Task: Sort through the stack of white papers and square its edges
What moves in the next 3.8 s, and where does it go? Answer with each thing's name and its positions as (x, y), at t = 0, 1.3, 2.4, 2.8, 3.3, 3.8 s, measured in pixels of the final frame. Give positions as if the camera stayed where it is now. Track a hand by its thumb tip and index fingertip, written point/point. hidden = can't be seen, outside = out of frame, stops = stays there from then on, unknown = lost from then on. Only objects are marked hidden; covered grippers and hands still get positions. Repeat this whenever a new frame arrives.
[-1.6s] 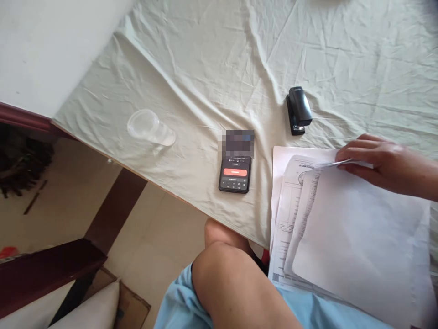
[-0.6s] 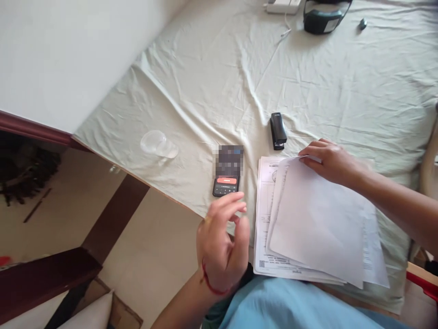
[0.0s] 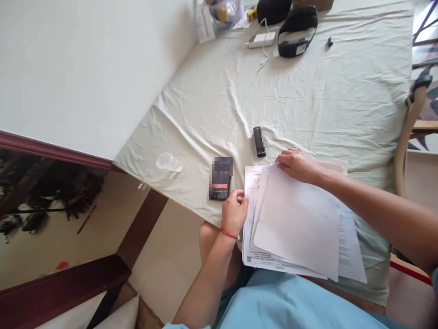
left hand: (246, 197)/(246, 194) (256, 188)/(256, 197) (265, 190)/(264, 195) (263, 189)/(260, 199) stops
right hand: (279, 163)/(276, 166) (283, 162)/(276, 164) (284, 165)/(280, 165) (283, 163)/(276, 164) (283, 163)/(277, 162) (293, 163)/(286, 165)

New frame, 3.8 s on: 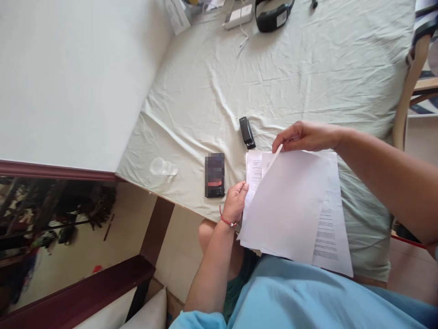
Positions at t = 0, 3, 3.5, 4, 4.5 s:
stack of white papers: (291, 207) (275, 209) (282, 207) (283, 205) (286, 206)
right hand: (279, 151)/(274, 154) (259, 153)/(257, 158) (262, 152)/(260, 154) (264, 150)/(261, 152) (262, 151)/(259, 149)

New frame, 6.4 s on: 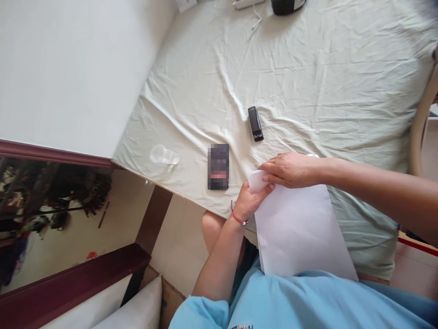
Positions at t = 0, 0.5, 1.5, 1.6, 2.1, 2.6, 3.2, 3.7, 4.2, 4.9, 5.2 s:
right hand: (263, 177)/(264, 176) (263, 174)/(254, 171) (263, 175)/(255, 175) (263, 175)/(255, 174) (262, 175)/(261, 175) (263, 168)/(268, 170) (262, 171)/(262, 170) (263, 170)/(264, 172) (263, 171)/(262, 171) stops

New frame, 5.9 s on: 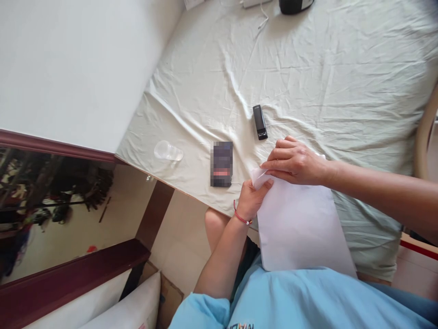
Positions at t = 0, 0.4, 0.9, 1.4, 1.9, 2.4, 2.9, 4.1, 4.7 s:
left hand: (275, 178)/(271, 182) (274, 178)/(271, 182) (274, 178)/(271, 184) (275, 179)/(272, 183) (274, 179)/(271, 182) (275, 179)/(272, 183) (276, 179)/(272, 182) (275, 180)/(270, 188) (254, 177)/(260, 176)

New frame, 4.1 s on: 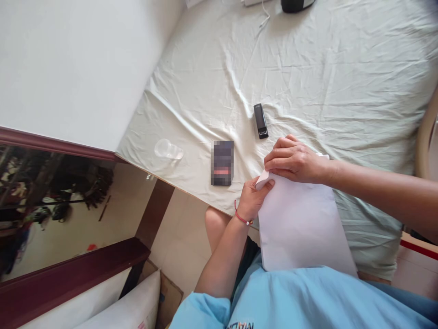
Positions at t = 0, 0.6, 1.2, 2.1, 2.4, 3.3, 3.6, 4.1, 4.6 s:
stack of white papers: (302, 217) (300, 215) (300, 216) (301, 214) (301, 214) (301, 214) (300, 202) (298, 185) (295, 176)
left hand: (276, 179)/(271, 187) (254, 176)/(261, 175) (254, 174)/(261, 182) (255, 172)/(260, 172) (262, 176)/(272, 180) (269, 178)/(271, 176) (281, 200)/(283, 198) (267, 192)/(271, 198) (262, 189)/(264, 201)
right hand: (269, 170)/(269, 172) (269, 166)/(270, 169) (270, 166)/(270, 169) (268, 167)/(267, 171) (268, 165)/(270, 168) (268, 160)/(277, 165) (273, 147)/(283, 152) (277, 135)/(278, 139) (277, 126)/(278, 131)

